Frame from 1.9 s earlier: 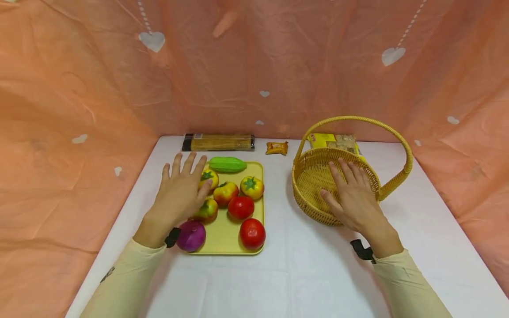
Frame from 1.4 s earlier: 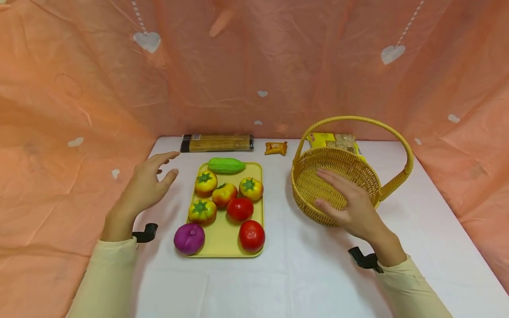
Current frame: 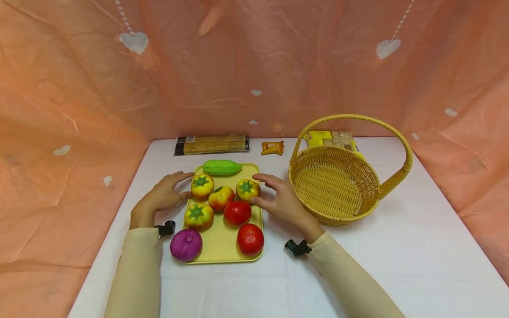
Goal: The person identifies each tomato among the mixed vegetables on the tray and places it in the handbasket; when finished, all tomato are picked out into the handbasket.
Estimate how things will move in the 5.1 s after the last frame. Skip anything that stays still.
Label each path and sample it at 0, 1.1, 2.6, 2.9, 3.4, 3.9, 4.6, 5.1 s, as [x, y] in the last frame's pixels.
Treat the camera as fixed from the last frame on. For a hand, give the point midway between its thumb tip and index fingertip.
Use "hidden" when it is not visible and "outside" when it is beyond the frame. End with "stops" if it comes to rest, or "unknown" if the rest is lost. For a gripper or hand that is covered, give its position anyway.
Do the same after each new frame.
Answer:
yellow-red tomato: [248, 191] [248, 188] [311, 195] [312, 192] [306, 188] stops
red tomato: [250, 239] [250, 239] [250, 239] [250, 239] [250, 239] [250, 239] [253, 234] [310, 207]
right hand: [248, 189] [245, 189] [308, 195] [307, 193] [296, 202] [255, 241] [251, 236] [311, 208]

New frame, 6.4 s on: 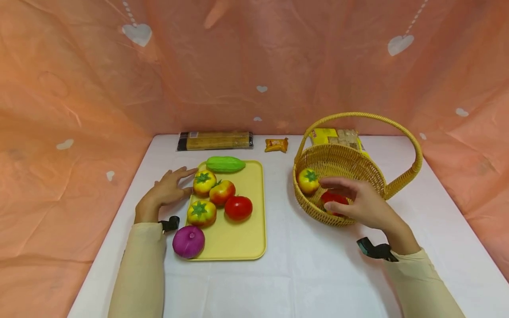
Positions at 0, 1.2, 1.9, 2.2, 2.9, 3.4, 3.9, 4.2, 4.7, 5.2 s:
red tomato: [239, 208] [237, 208] [260, 204] [296, 192] [322, 191] [315, 195] [311, 193] stops
right hand: [319, 196] [239, 203] [261, 202] [297, 191] [320, 188] [311, 193] [293, 195] [257, 196] [223, 183] [220, 190]

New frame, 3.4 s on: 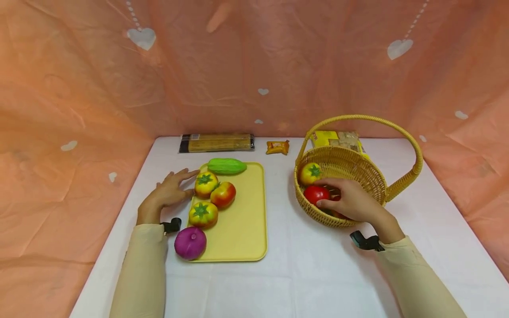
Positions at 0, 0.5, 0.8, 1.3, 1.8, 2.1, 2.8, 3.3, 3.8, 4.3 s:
yellow-red tomato: [224, 195] [224, 195] [224, 195] [224, 195] [223, 197] [227, 202] [252, 201] [307, 192] [331, 198] [333, 203]
right hand: [312, 194] [294, 196] [258, 198] [225, 184] [222, 192] [225, 197] [251, 199] [307, 191] [329, 196] [332, 202]

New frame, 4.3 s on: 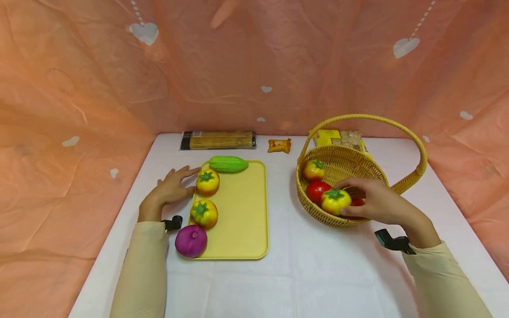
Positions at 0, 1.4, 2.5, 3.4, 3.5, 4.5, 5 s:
yellow-red tomato: [204, 214] [204, 214] [206, 208] [288, 186] [296, 184] [318, 189] [313, 190]
right hand: [334, 201] [226, 207] [204, 209] [287, 186] [296, 184] [317, 188] [310, 187]

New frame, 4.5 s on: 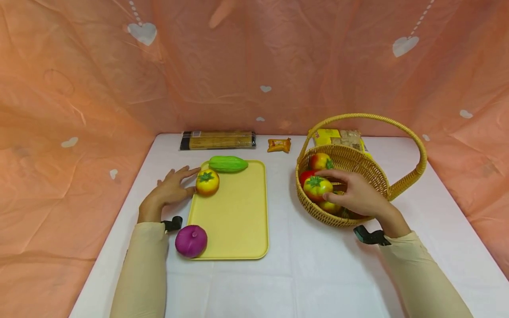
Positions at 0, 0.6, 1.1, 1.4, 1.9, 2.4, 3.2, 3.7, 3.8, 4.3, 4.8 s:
yellow-red tomato: [208, 182] [208, 182] [208, 182] [208, 182] [208, 182] [207, 186] [207, 189] [216, 193] [222, 194] [272, 203] [322, 199]
right hand: [316, 188] [309, 187] [263, 188] [232, 182] [211, 176] [206, 178] [202, 187] [213, 190] [219, 192] [271, 201] [322, 198]

